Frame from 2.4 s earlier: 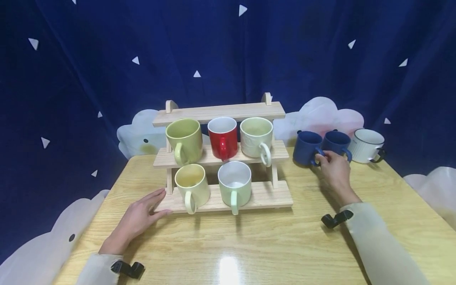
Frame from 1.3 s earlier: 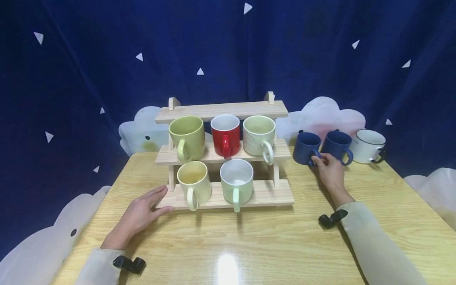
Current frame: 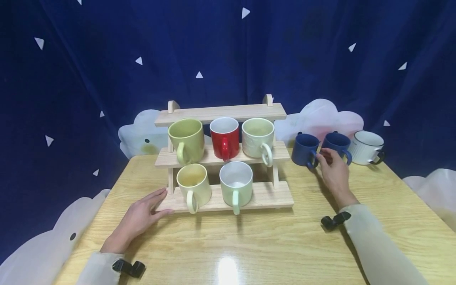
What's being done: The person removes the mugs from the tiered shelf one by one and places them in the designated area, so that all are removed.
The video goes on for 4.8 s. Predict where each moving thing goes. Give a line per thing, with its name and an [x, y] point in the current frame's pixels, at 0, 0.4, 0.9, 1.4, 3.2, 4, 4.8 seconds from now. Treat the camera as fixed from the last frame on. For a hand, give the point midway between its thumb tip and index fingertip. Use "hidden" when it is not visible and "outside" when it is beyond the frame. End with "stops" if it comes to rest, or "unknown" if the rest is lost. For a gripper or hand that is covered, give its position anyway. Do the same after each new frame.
wide cream embossed mug: [257, 139] [257, 139] [257, 139] [257, 139] [258, 139] [262, 145] [279, 152]
right hand: [321, 151] [315, 146] [296, 150] [276, 160] [275, 152] [287, 157] [306, 162]

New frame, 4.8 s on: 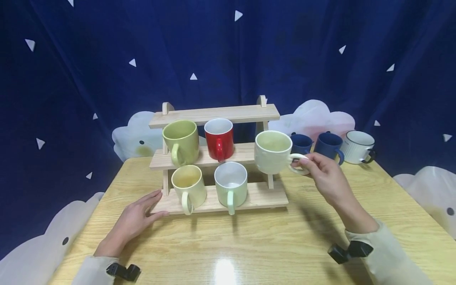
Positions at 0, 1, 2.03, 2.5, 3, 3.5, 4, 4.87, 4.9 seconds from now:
wide cream embossed mug: [273, 152] [314, 154] [347, 162] [361, 165] [373, 168] [381, 171] [386, 174] stops
right hand: [299, 161] [340, 166] [371, 178] [385, 181] [396, 183] [404, 188] [409, 190] stops

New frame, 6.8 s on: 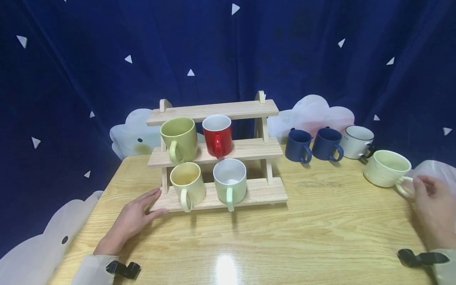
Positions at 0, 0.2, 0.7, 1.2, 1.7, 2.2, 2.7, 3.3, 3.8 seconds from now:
right hand: [417, 178] [420, 175] [388, 166] [345, 164] [305, 159] [275, 155] [251, 157] [231, 153] [221, 152]

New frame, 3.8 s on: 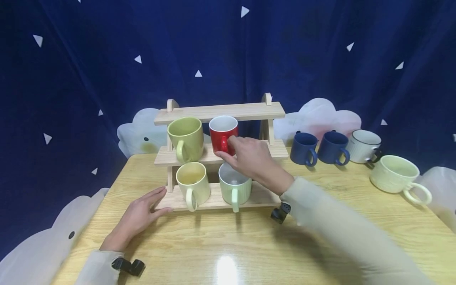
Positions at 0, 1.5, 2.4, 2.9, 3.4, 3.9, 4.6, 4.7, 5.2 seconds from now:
red mug with white interior: [224, 136] [231, 137] [237, 139] [245, 140] [253, 142] [265, 147] [287, 151] [290, 152] [307, 156]
right hand: [227, 152] [247, 141] [254, 144] [263, 142] [273, 145] [286, 149] [310, 155] [313, 156] [331, 162]

